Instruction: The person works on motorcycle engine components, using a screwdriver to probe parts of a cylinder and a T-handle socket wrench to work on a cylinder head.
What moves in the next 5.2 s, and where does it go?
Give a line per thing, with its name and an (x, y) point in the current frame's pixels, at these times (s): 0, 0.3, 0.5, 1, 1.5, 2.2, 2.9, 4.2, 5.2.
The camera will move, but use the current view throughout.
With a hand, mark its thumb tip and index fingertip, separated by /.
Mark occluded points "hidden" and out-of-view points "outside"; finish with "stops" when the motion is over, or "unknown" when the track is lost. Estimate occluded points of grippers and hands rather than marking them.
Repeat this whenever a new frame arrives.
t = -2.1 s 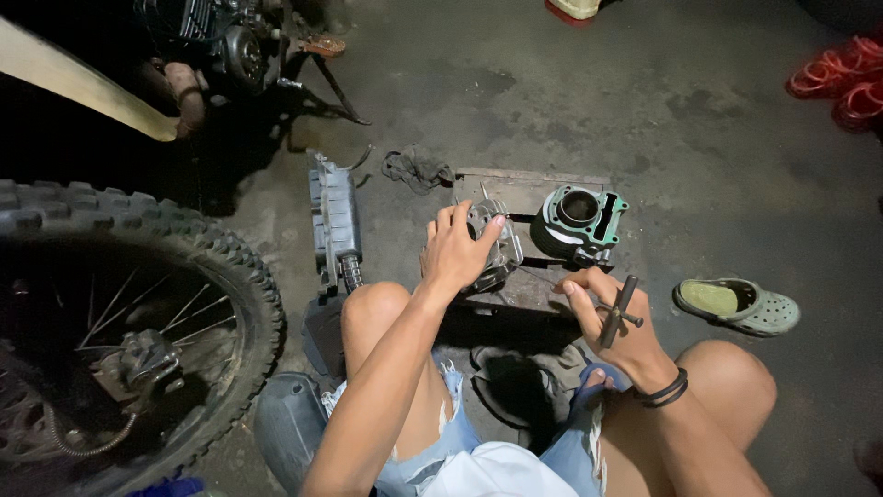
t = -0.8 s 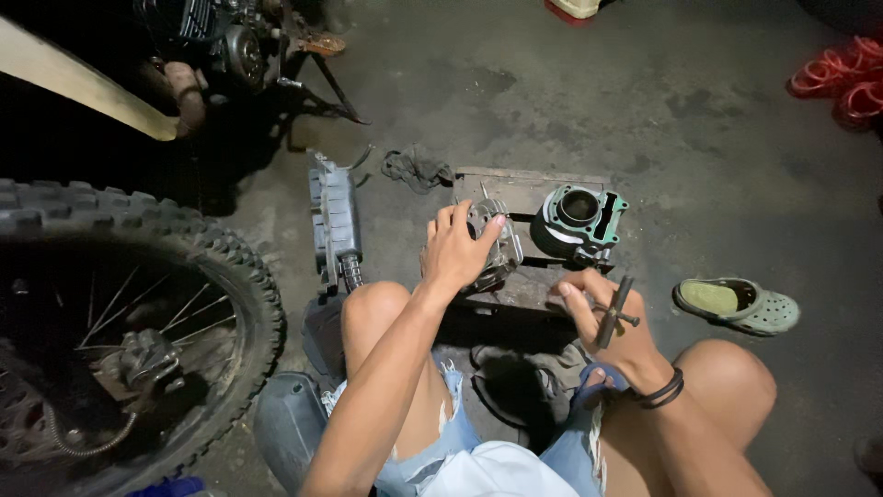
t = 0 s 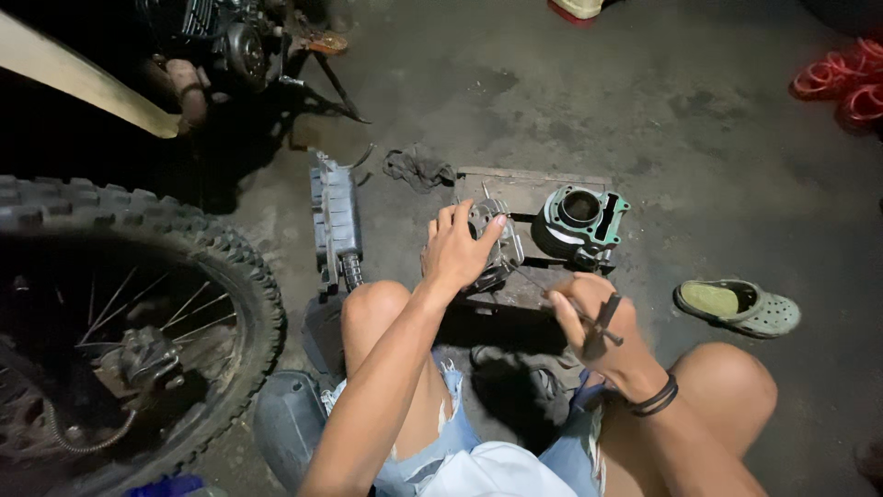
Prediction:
dark T-handle wrench tool: (574, 309) (549, 308) (544, 313) (574, 308) (597, 280) (576, 242) (588, 229) stops
left hand: (504, 221)/(471, 206) (504, 220)/(471, 205) (504, 225)/(471, 205) (505, 276)/(484, 201) (508, 275)/(495, 202) stops
right hand: (554, 294)/(550, 303) (526, 294)/(539, 305) (527, 302)/(539, 311) (551, 292)/(556, 297) (579, 261)/(572, 275) (557, 225)/(565, 245) (573, 205)/(584, 230) stops

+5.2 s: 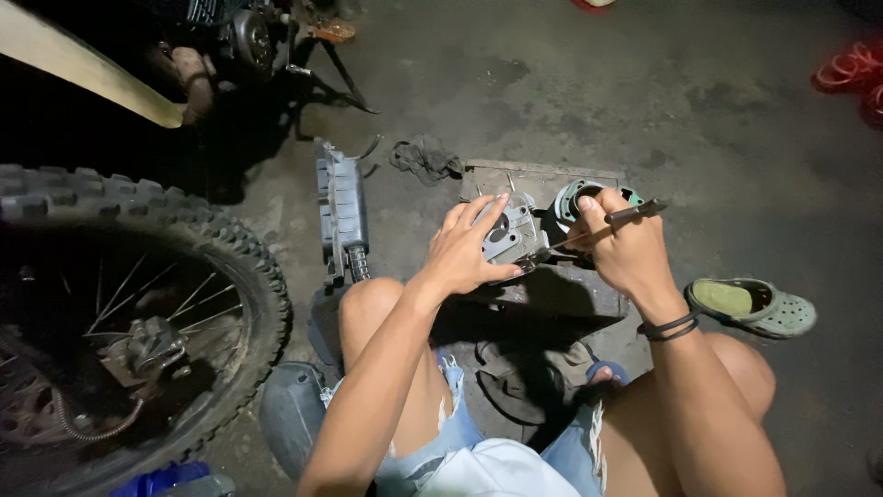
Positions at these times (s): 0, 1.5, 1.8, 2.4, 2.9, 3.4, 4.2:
silver metal cylinder head: (508, 232) (510, 233) (510, 233) (507, 232) (504, 233) (503, 233) (491, 223)
dark T-handle wrench tool: (602, 228) (596, 226) (596, 227) (606, 235) (609, 234) (600, 243) (588, 247)
left hand: (519, 276)/(504, 198) (518, 276)/(506, 199) (519, 276)/(506, 198) (516, 274)/(503, 198) (510, 275)/(498, 196) (507, 277)/(495, 197) (497, 246)/(473, 181)
right hand: (588, 200)/(590, 229) (583, 195)/(584, 223) (580, 197)/(582, 229) (599, 204)/(592, 234) (591, 205)/(583, 233) (575, 217)/(570, 238) (563, 222)/(562, 240)

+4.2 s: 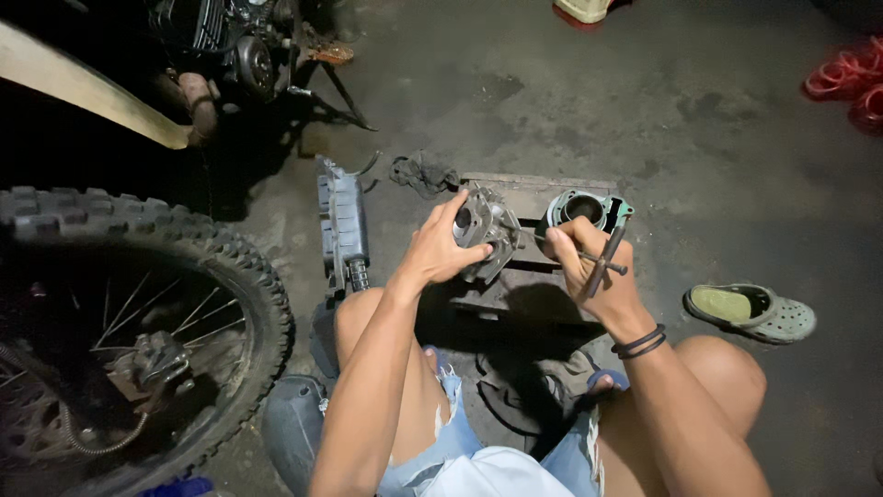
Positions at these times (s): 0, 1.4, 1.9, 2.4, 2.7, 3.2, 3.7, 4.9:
silver metal cylinder head: (484, 233) (493, 244) (490, 246) (488, 247) (489, 247) (490, 247) (490, 249) (484, 214)
dark T-handle wrench tool: (577, 254) (586, 276) (581, 280) (581, 280) (581, 283) (583, 286) (593, 286) (568, 275)
left hand: (491, 256)/(467, 193) (493, 287)/(482, 209) (488, 287)/(477, 208) (479, 270)/(477, 208) (488, 272)/(477, 205) (486, 272)/(477, 206) (496, 286)/(477, 207) (494, 198)/(456, 180)
right hand: (552, 231)/(552, 248) (554, 263)/(553, 266) (545, 262)/(546, 277) (547, 262)/(549, 279) (551, 266)/(554, 283) (553, 269)/(557, 289) (552, 267)/(557, 283) (542, 254)/(537, 254)

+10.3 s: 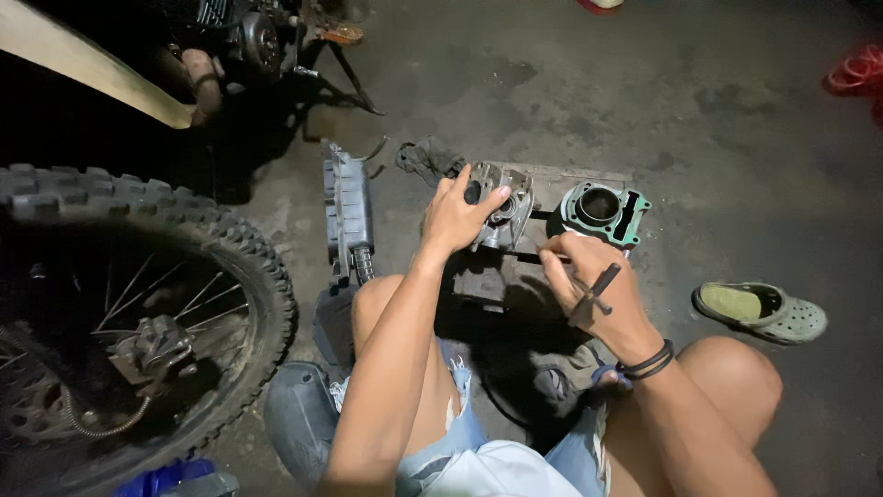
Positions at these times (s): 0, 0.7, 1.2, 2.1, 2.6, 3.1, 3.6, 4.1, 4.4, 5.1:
dark T-handle wrench tool: (568, 276) (566, 275) (566, 272) (569, 257) (567, 259) (570, 263) (557, 271) (556, 271) (554, 269) (608, 284)
left hand: (510, 192)/(468, 170) (511, 194)/(468, 170) (512, 192)/(468, 167) (512, 196)/(467, 170) (510, 195)/(467, 170) (510, 195)/(466, 170) (510, 195)/(467, 170) (510, 194)/(465, 170) (511, 194)/(466, 170) (521, 227)/(476, 178)
right hand: (543, 256)/(544, 256) (541, 255)/(540, 255) (537, 256)/(539, 258) (548, 242)/(547, 249) (541, 242)/(542, 252) (544, 247)/(541, 247) (530, 259)/(538, 257) (528, 254)/(537, 251) (527, 256)/(536, 256) (585, 258)/(574, 251)

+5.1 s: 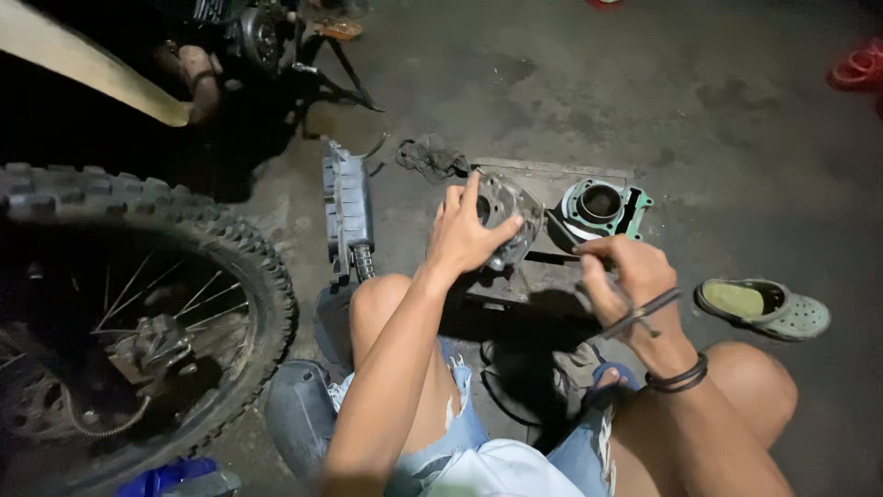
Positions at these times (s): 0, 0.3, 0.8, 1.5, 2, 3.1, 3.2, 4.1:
silver metal cylinder head: (504, 221) (516, 230) (515, 234) (520, 223) (517, 208) (512, 203) stops
dark T-handle wrench tool: (610, 283) (623, 295) (623, 299) (626, 289) (630, 270) (586, 281) (574, 283) (558, 289)
left hand: (522, 226)/(476, 176) (541, 252)/(505, 184) (534, 263)/(500, 187) (544, 248)/(519, 176) (545, 216)/(509, 160) (530, 193)/(488, 158) stops
right hand: (587, 257)/(575, 250) (600, 269)/(596, 265) (599, 281)/(594, 278) (600, 275)/(599, 272) (609, 250)/(605, 245) (567, 256)/(567, 247) (557, 263)/(560, 255) (546, 271)/(549, 265)

